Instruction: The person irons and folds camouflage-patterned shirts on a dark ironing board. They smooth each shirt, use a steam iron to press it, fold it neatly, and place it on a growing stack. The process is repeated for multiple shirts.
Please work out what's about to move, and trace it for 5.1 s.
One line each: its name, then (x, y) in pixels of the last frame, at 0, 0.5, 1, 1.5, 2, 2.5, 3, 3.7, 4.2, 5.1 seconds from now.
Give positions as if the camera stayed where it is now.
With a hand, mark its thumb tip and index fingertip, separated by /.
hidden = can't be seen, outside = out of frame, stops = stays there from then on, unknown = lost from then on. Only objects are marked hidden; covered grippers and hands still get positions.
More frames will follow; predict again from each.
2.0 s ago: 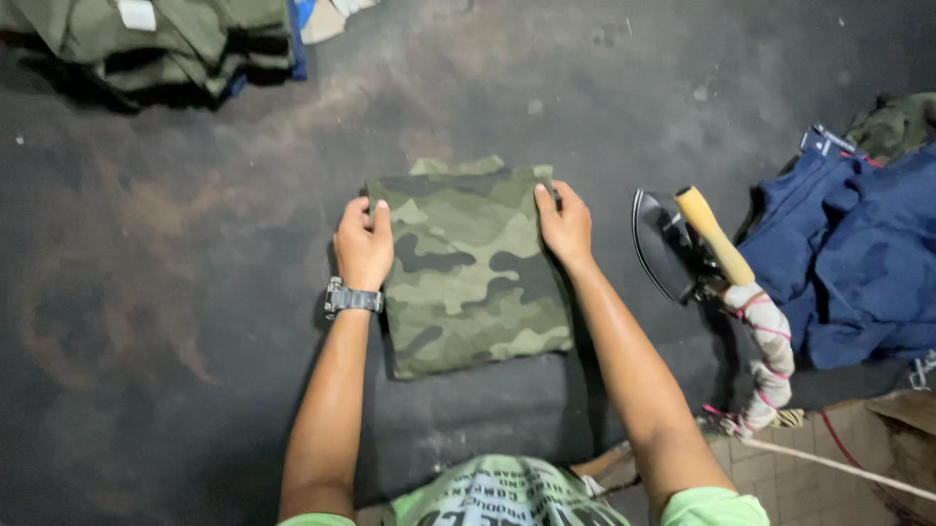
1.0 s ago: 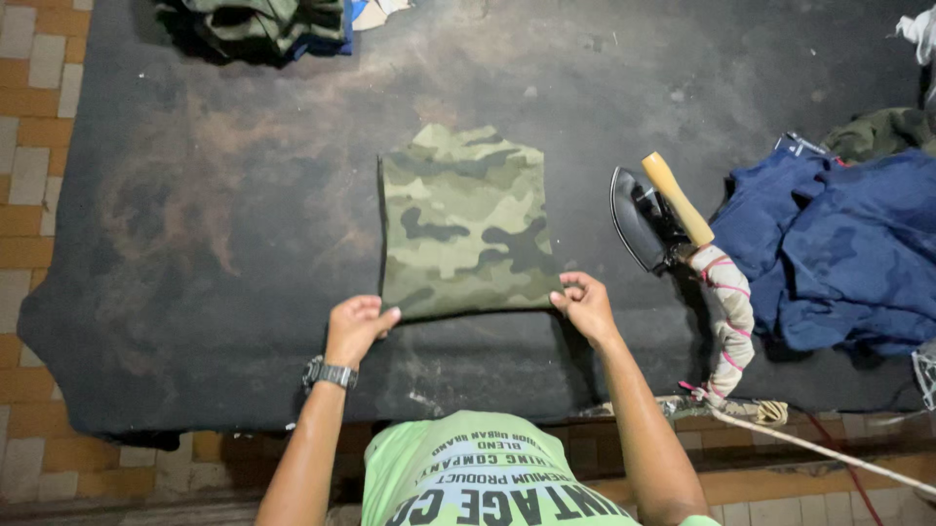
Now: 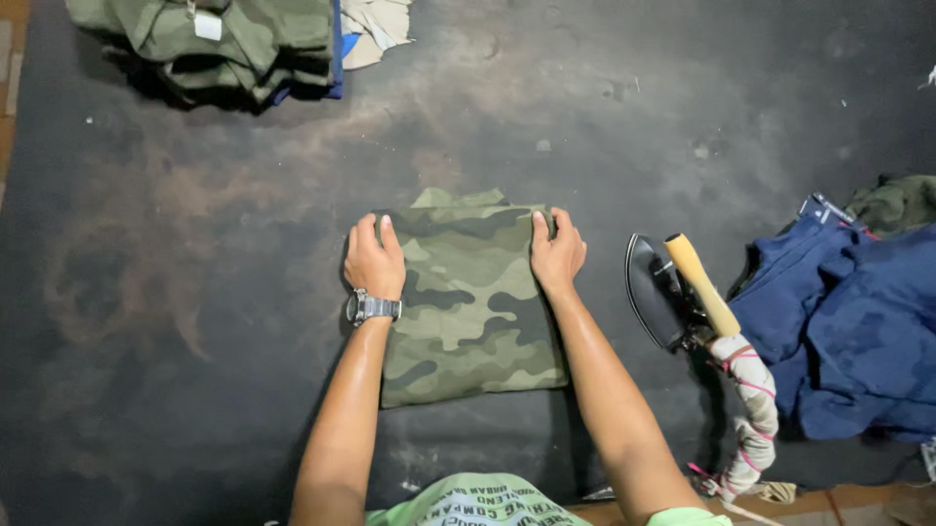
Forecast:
green camouflage zip shirt: (471, 301) (455, 306) (455, 306) (455, 306) (455, 306) (455, 306) (455, 306) (468, 302) (467, 222) (450, 265)
steam iron with wooden handle: (676, 291) (665, 295) (454, 271) (394, 291) (454, 267) (481, 383) (561, 226) (653, 227) stops
left hand: (386, 218)/(374, 214) (399, 370)/(384, 372) (402, 388)/(387, 378) (384, 411)/(374, 413) (380, 416)/(374, 416) (383, 394)/(379, 399) (384, 391)/(354, 367) (392, 224)/(374, 225) (332, 323)/(346, 301) (388, 350)/(372, 345)
right hand: (535, 212)/(546, 210) (687, 298)/(710, 296) (468, 261)/(492, 228) (416, 305)/(433, 265) (473, 277)/(484, 235) (510, 402)/(519, 368) (565, 249)/(596, 218) (527, 225)/(531, 232) (599, 282)/(610, 259) (547, 315)/(563, 301)

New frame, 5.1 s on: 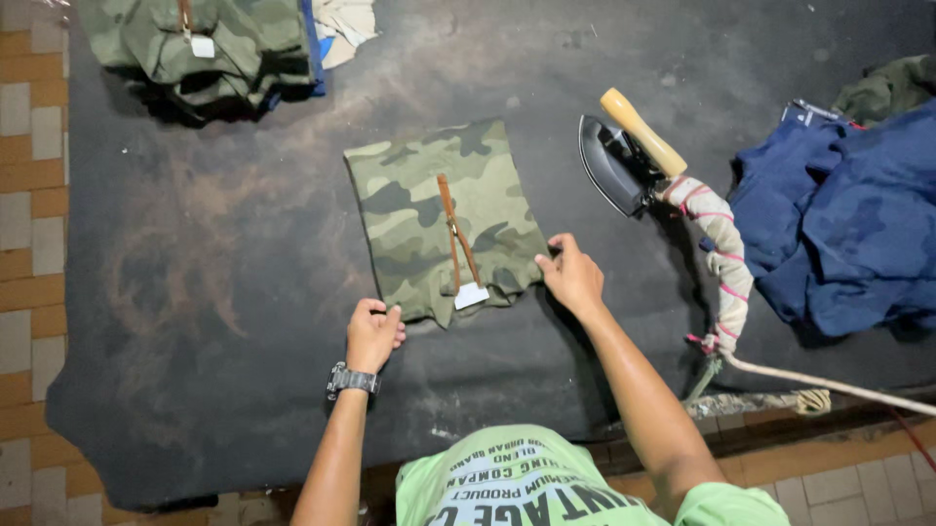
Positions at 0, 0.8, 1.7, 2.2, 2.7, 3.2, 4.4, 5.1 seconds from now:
green camouflage zip shirt: (446, 222) (444, 217) (444, 217) (444, 217) (444, 217) (444, 217) (444, 217) (390, 226)
steam iron with wooden handle: (624, 158) (624, 158) (531, 161) (461, 127) (496, 265) (437, 192) (603, 187) (632, 176)
left hand: (399, 305)/(386, 303) (444, 191)/(433, 162) (367, 154)/(361, 166) (353, 152)/(347, 158) (346, 154)/(342, 162) (402, 299)/(393, 310) (399, 292)/(373, 283) (275, 232)/(284, 232)
right hand: (540, 256)/(555, 242) (455, 293)/(465, 290) (549, 162)/(572, 147) (464, 128)/(479, 95) (521, 285)/(519, 261) (454, 190)/(468, 170) (615, 201)/(633, 183) (503, 180)/(509, 166)

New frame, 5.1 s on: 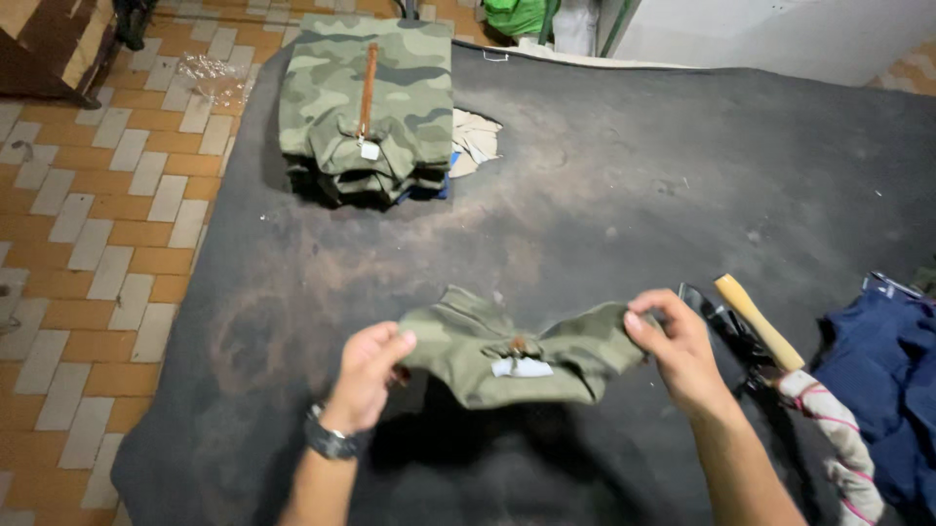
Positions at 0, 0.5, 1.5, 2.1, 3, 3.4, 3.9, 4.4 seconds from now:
green camouflage zip shirt: (515, 348) (361, 53) (337, 113) stops
blue camouflage long-sleeve shirt: (885, 387) (885, 387) (885, 387) (885, 387) outside outside (452, 448) (467, 482)
left hand: (410, 339)/(416, 340) (233, 38)/(246, 44) (421, 320)/(395, 297) (564, 440)/(552, 408) outside outside (332, 387)/(356, 376) outside/(376, 501)
right hand: (630, 322)/(633, 309) (481, 67)/(479, 62) (506, 425)/(499, 415) (871, 434)/(919, 400) unknown

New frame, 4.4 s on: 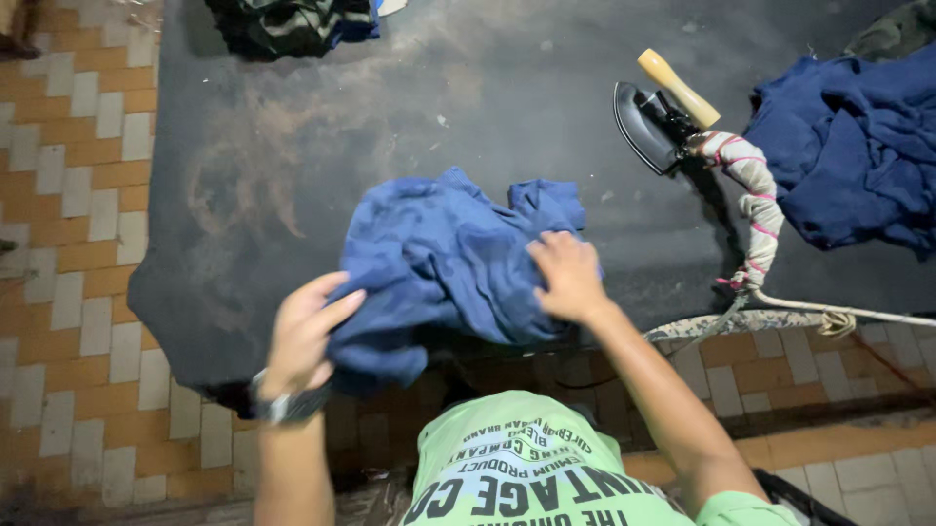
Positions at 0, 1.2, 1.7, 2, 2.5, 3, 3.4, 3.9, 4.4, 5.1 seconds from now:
blue camouflage long-sleeve shirt: (446, 270) (503, 176) (499, 179) (491, 211) (486, 209) (494, 227) (472, 202) (494, 187) (494, 187) (473, 178)
right hand: (532, 292)/(532, 252) (838, 68)/(886, 17) (625, 265)/(643, 255) (645, 277)/(648, 277) (647, 317)/(673, 299) (656, 279)/(670, 276) (528, 159)/(529, 133) (515, 92)/(516, 70) (595, 119)/(605, 96) (681, 124)/(680, 111)

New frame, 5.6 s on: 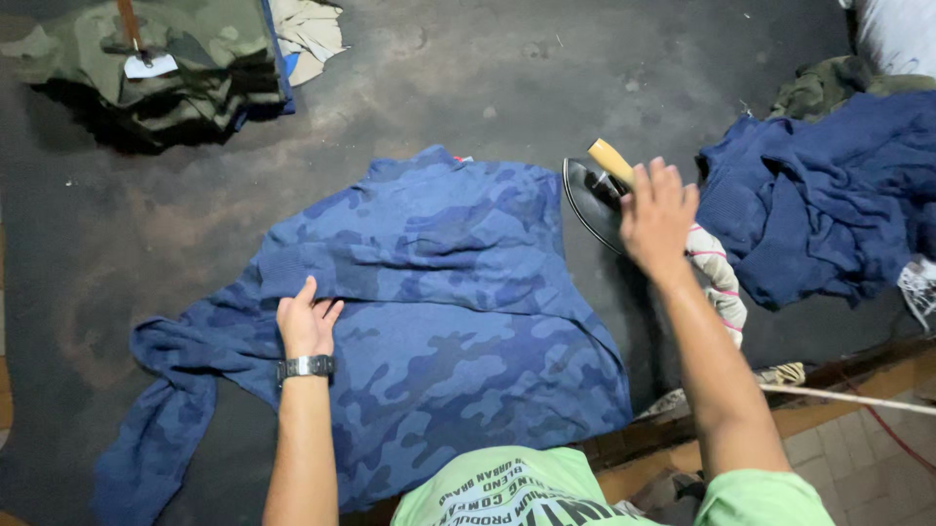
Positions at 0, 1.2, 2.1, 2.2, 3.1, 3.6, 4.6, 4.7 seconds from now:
steam iron with wooden handle: (600, 197) (642, 161) stops
blue camouflage long-sleeve shirt: (446, 321) (449, 310) (441, 327) (441, 327) (453, 345) (470, 320) (451, 311) (447, 313)
left hand: (303, 279)/(310, 277) (315, 273)/(312, 275) (303, 320)/(272, 303) (267, 339)/(230, 326) (318, 350)/(363, 299) (311, 282)/(305, 267) (354, 345)/(343, 321) (351, 380)/(351, 353)
right hand: (625, 208)/(632, 180) (579, 306)/(571, 285) (530, 257)/(545, 217) (534, 274)/(545, 234) (570, 257)/(531, 246) (563, 347)/(571, 302) (563, 230)/(574, 215) (568, 225)/(573, 213)

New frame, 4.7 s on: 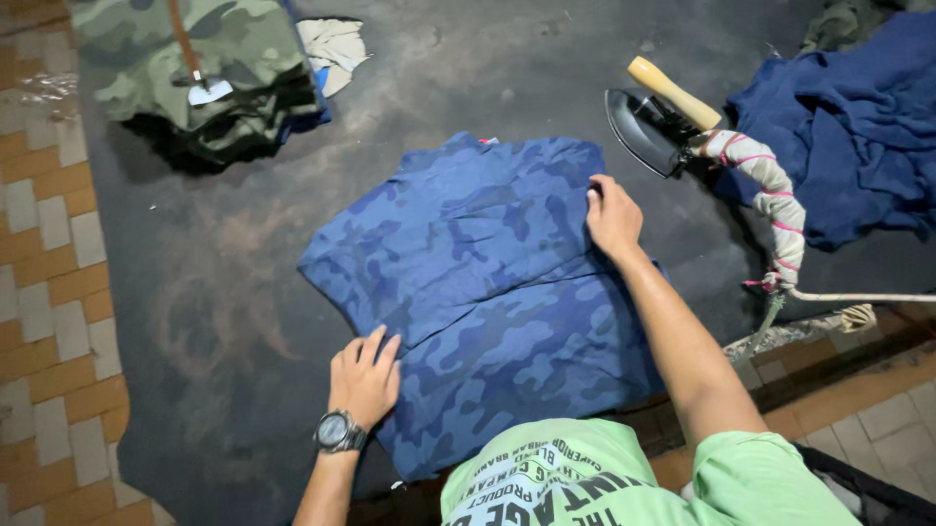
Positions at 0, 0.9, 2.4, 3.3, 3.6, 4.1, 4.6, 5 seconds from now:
blue camouflage long-sleeve shirt: (483, 300) (487, 309) (487, 306) (464, 294) (467, 288) (467, 288) (467, 288) (464, 307)
left hand: (395, 364)/(392, 338) (415, 336)/(385, 276) (538, 202)/(533, 205) (508, 229)/(469, 212) (536, 310)/(496, 293) (534, 355)/(509, 335) (532, 324)/(507, 296) (543, 267)/(520, 222)
right hand: (590, 193)/(594, 180) (556, 239)/(557, 205) (636, 475)/(642, 458) (599, 403)/(605, 399) (599, 403)/(597, 398) (615, 425)/(632, 419) (548, 211)/(562, 214) (525, 146)/(531, 147)

